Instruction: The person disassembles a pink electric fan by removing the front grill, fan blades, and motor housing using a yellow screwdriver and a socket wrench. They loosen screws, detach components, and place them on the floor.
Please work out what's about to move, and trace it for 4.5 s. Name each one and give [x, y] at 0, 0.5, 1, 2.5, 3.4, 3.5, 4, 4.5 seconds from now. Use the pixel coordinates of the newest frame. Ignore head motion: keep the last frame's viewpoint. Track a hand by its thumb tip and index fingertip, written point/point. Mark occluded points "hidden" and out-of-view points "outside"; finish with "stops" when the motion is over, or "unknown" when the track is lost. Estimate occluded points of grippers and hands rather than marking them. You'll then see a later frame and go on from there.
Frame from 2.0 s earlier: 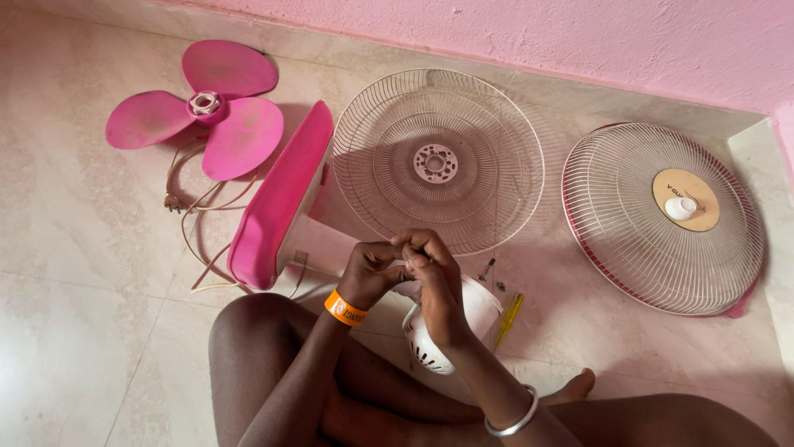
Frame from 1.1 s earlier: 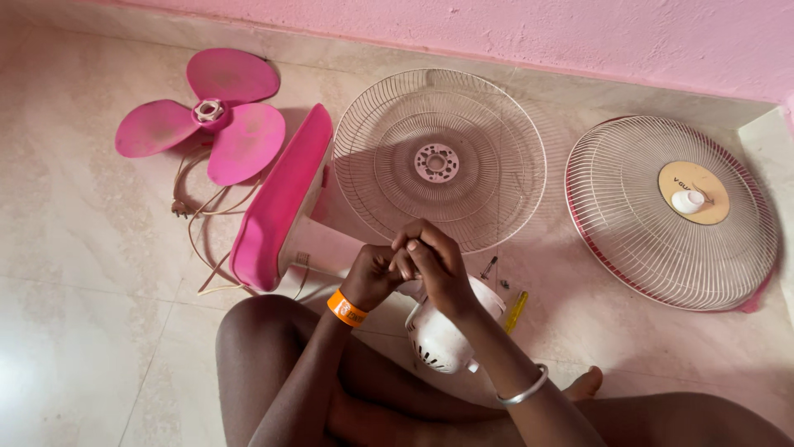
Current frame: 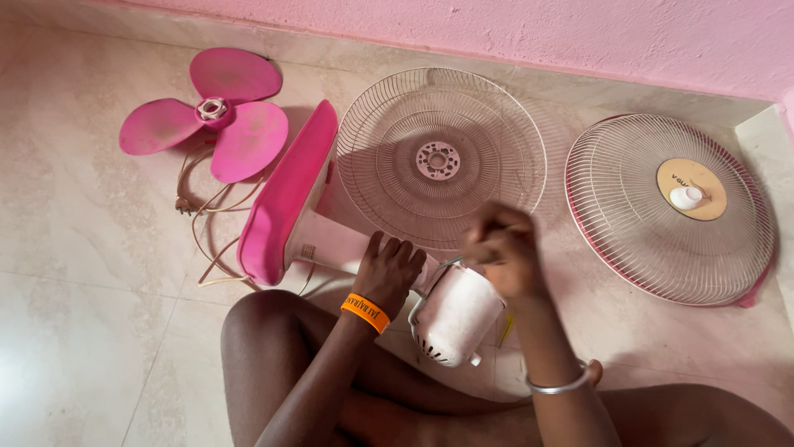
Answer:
pink fan base with white neck and motor: [310, 238] [315, 238] [308, 237] [307, 236] [332, 225] stops
left hand: [407, 272]/[416, 256] [413, 267]/[414, 255] [408, 262]/[414, 246] [413, 258]/[420, 238] [404, 246]/[398, 250] [338, 213]/[334, 231] [281, 195]/[288, 193] [304, 222]/[301, 209]
right hand: [487, 235]/[482, 243] [518, 245]/[508, 250] [511, 257]/[509, 266] [496, 226]/[478, 257] [516, 223]/[499, 251] [516, 221]/[500, 249] [523, 250]/[514, 262] [508, 259]/[510, 256]

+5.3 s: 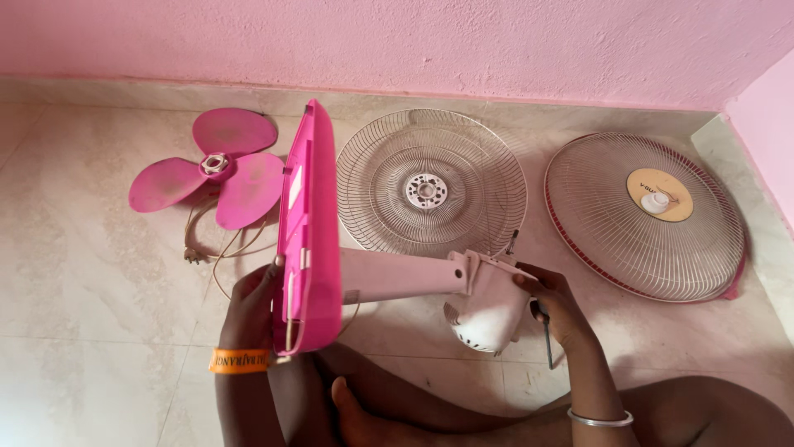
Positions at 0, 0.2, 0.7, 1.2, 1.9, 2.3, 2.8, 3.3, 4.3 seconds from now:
pink fan base with white neck and motor: [341, 271] [364, 285] [369, 340] [363, 334] [386, 350] [395, 355] [388, 344] [392, 353] [392, 353]
dark grey screwdriver handle: [540, 310] [550, 309] hidden hidden hidden [549, 273] [576, 276] [610, 279] [684, 333]
metal screwdriver shaft: [548, 344] [548, 344] [548, 344] [548, 344] [548, 344] [541, 334] [535, 326] [566, 322] [621, 394]
left hand: [273, 262]/[294, 267] [289, 305]/[307, 301] [328, 397]/[331, 361] [356, 390]/[351, 366] [397, 403]/[378, 369] [415, 405]/[416, 370] [416, 409]/[426, 397] outside/[492, 444] [550, 390]/[553, 369]
right hand: [518, 277]/[511, 270] [530, 272]/[520, 268] [519, 230]/[518, 219] [453, 195]/[449, 193] [447, 204]/[446, 195] [542, 243]/[533, 235] [528, 305]/[538, 305] [587, 291]/[589, 295] [711, 345]/[747, 318]

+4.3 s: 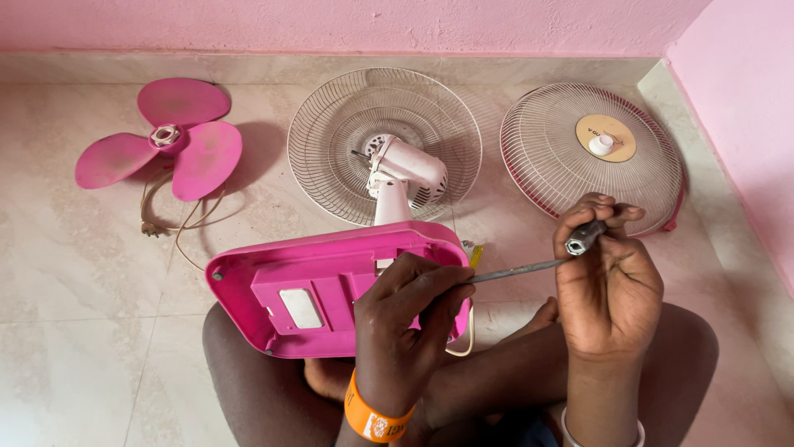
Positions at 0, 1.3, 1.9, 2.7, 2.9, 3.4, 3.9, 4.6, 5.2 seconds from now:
pink fan base with white neck and motor: [345, 283] [345, 283] [345, 283] [345, 283] [345, 283] [345, 283] [345, 283] [368, 281] [374, 211]
dark grey screwdriver handle: [586, 236] [550, 238] [520, 253] [512, 255] [514, 257] [504, 259] [505, 252] [524, 245] [540, 261]
metal screwdriver shaft: [511, 271] [490, 264] [470, 278] [472, 279] [476, 279] [470, 273] [433, 267] [457, 229] [467, 227]
left hand: [467, 290]/[467, 269] [457, 299]/[461, 270] [453, 304]/[454, 273] [459, 300]/[457, 278] [457, 323]/[458, 282] [451, 307]/[455, 273] [421, 293]/[399, 253] [369, 347]/[382, 323] [363, 265]/[367, 250]
right hand: [606, 242]/[633, 215] [565, 241]/[573, 224] [529, 252]/[521, 233] [528, 240]/[505, 235] [531, 241]/[504, 234] [517, 234]/[496, 243] [489, 251]/[494, 230] [494, 241]/[521, 228] [504, 250]/[541, 241]

